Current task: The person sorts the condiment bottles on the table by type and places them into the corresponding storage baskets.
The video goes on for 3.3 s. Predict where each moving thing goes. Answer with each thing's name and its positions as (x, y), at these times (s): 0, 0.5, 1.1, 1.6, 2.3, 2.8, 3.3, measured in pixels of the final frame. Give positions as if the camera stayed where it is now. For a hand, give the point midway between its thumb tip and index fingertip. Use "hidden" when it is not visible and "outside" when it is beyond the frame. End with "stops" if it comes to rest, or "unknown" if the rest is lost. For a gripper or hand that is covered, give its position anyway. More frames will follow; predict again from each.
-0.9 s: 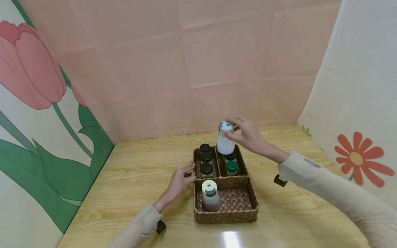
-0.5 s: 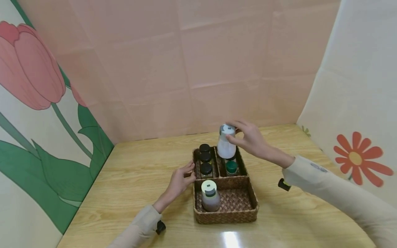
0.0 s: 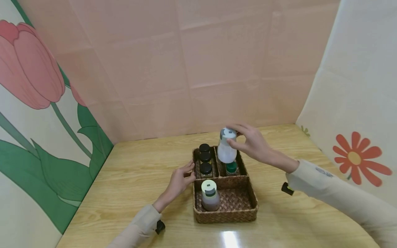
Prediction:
translucent bottle with pale blue cap: (227, 146) (228, 151) (229, 158) (230, 166) (230, 182) (231, 191) (231, 193)
right hand: (237, 134) (238, 139) (238, 145) (238, 154) (237, 172) (238, 181) (240, 184)

